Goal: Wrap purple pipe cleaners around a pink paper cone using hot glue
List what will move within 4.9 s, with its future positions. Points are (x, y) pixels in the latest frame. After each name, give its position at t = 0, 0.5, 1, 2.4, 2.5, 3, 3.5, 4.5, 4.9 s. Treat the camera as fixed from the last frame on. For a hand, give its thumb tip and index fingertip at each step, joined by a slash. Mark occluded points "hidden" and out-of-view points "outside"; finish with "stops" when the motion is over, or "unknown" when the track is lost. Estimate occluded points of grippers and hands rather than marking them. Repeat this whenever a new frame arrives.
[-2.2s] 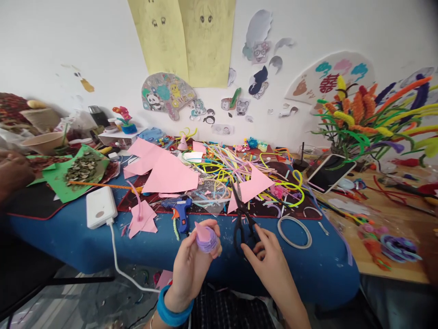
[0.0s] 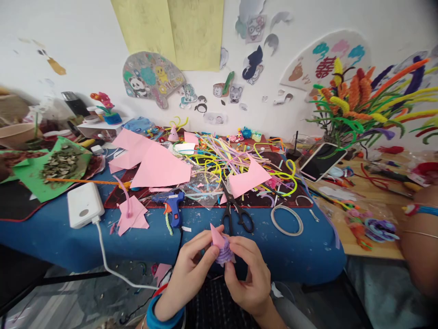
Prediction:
pink paper cone wrapped in purple: (222, 247) (221, 256) (223, 250) (225, 254) (223, 259) (224, 269) (225, 265) (222, 250) (221, 241)
left hand: (220, 244)/(229, 232) (226, 251)/(236, 250) (228, 247)/(237, 245) (207, 252)/(215, 255) (206, 256)/(218, 259) (211, 271)/(219, 270) (212, 270)/(221, 264) (215, 254)/(221, 252) (216, 252)/(217, 234)
right hand: (232, 260)/(228, 248) (230, 260)/(226, 265) (231, 252)/(227, 259) (229, 264)/(223, 234) (225, 272)/(222, 236) (223, 279)/(220, 250) (225, 279)/(216, 241) (228, 251)/(213, 231) (228, 238)/(212, 227)

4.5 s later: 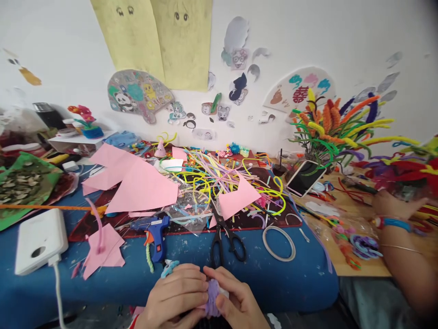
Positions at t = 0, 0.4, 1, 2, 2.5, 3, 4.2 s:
pink paper cone wrapped in purple: (211, 298) (210, 284) (192, 262) (164, 261) (146, 269) (116, 266) (145, 262)
blue hot glue gun: (157, 233) (157, 233) (157, 233) (157, 233) (157, 233) (153, 227) (194, 230)
purple pipe cleaner: hidden hidden hidden (228, 149) (234, 219) (231, 223) (231, 223)
left hand: (202, 306)/(210, 302) (204, 299)/(206, 276) (194, 272)/(198, 257) (163, 243)/(175, 249) (151, 273)/(167, 253) (115, 259)/(130, 248) (149, 263)/(142, 252)
right hand: (218, 299)/(201, 269) (218, 281)/(201, 262) (208, 258)/(204, 256) (232, 151)/(234, 153) (237, 223)/(235, 221) (145, 247)/(161, 239) (179, 238)/(168, 241)

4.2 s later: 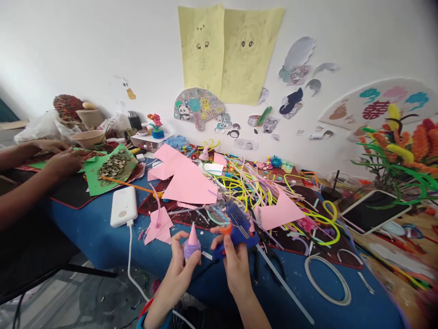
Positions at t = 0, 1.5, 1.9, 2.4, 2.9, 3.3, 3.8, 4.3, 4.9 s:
pink paper cone wrapped in purple: (192, 245) (217, 252) (225, 263) (216, 248) (231, 269) (228, 267) (229, 263) (228, 264) (223, 260)
blue hot glue gun: (238, 230) (257, 252) (263, 250) (262, 250) (273, 255) (272, 256) (270, 253) (269, 255) (266, 265)
left hand: (196, 247)/(189, 236) (210, 253)/(204, 258) (221, 265)/(214, 261) (216, 252)/(205, 242) (226, 276)/(223, 273) (225, 264)/(216, 271) (230, 273)/(230, 266) (226, 277)/(224, 264) (218, 266)/(215, 267)
right hand: (226, 233)/(214, 233) (230, 258)/(229, 257) (235, 256)/(233, 263) (241, 268)/(235, 255) (247, 260)/(251, 249) (244, 262)/(239, 258) (243, 259)/(239, 255) (242, 257)/(240, 254) (240, 275)/(242, 289)

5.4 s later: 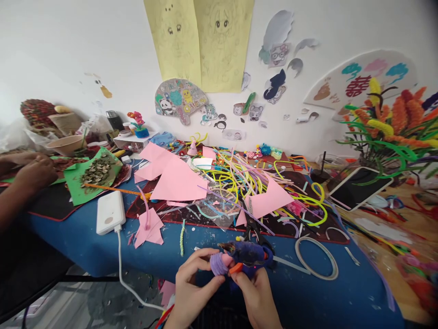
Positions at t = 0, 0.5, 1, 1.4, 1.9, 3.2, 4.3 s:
pink paper cone wrapped in purple: (220, 263) (192, 243) (190, 251) (191, 257) (191, 257) (191, 256) (188, 251)
blue hot glue gun: (249, 255) (241, 259) (245, 275) (241, 270) (239, 272) (239, 270) (238, 268)
left hand: (223, 274)/(216, 276) (191, 249)/(187, 256) (189, 257)/(184, 265) (190, 263)/(186, 269) (190, 261)/(187, 267) (190, 261)/(185, 266) (183, 258)/(186, 256)
right hand: (230, 266)/(235, 261) (222, 266)/(221, 267) (226, 277)/(225, 280) (224, 269)/(223, 275) (219, 272)/(223, 279) (222, 270)/(223, 281) (220, 267)/(222, 277)

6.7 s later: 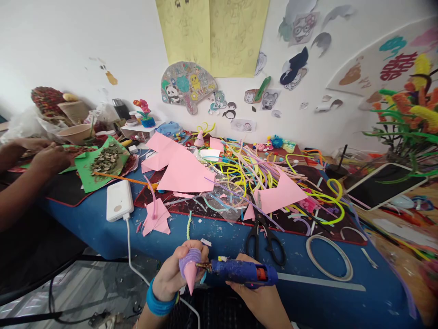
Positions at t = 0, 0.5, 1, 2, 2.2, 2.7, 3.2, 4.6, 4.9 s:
pink paper cone wrapped in purple: (190, 268) (189, 274) (186, 273) (142, 240) (154, 238) (174, 232) (194, 220) (210, 242) (212, 244)
blue hot glue gun: (242, 271) (236, 273) (235, 275) (213, 215) (208, 212) (204, 216) stops
purple pipe cleaner: (270, 220) (270, 220) (270, 220) (270, 220) (270, 220) (270, 220) (270, 220) (238, 246) (236, 247)
left hand: (192, 246)/(188, 257) (193, 251)/(188, 266) (188, 250)/(188, 266) (136, 233)/(144, 235) (147, 230)/(155, 233) (164, 227)/(171, 225) (189, 224)/(180, 216) (212, 247)/(196, 252) (215, 249)/(200, 253)
right hand: (224, 274)/(234, 283) (220, 278)/(234, 285) (221, 279)/(230, 284) (202, 237)/(205, 217) (203, 231)/(203, 212) (223, 199)/(219, 203) (221, 184)/(223, 178) (245, 257)/(228, 244) (244, 259)/(226, 248)

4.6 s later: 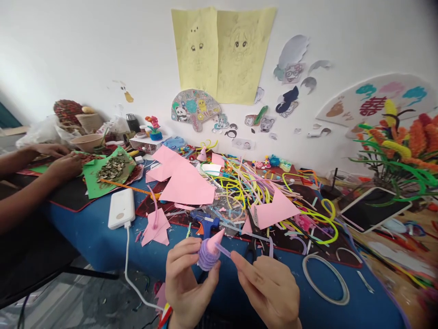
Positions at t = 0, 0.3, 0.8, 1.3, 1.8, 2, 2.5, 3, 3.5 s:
pink paper cone wrapped in purple: (211, 250) (213, 252) (216, 255) (216, 255) (216, 257) (218, 258) (220, 260) (221, 267) (218, 272)
purple pipe cleaner: (236, 259) (234, 260) (234, 260) (228, 261) (274, 251) (273, 251) (270, 251) (272, 252) (267, 253)
left hand: (212, 256)/(199, 257) (215, 258)/(202, 258) (218, 261)/(208, 258) (217, 261)/(211, 256) (217, 265)/(214, 259) (217, 267)/(213, 259) (220, 273)/(214, 255) (213, 275)/(216, 261) (207, 274)/(213, 265)
right hand: (242, 266)/(228, 252) (241, 268)/(226, 256) (245, 266)/(231, 261) (238, 272)/(222, 261) (236, 274)/(224, 268) (236, 278)/(225, 273) (241, 277)/(228, 272) (251, 275)/(231, 274) (241, 286)/(228, 280)

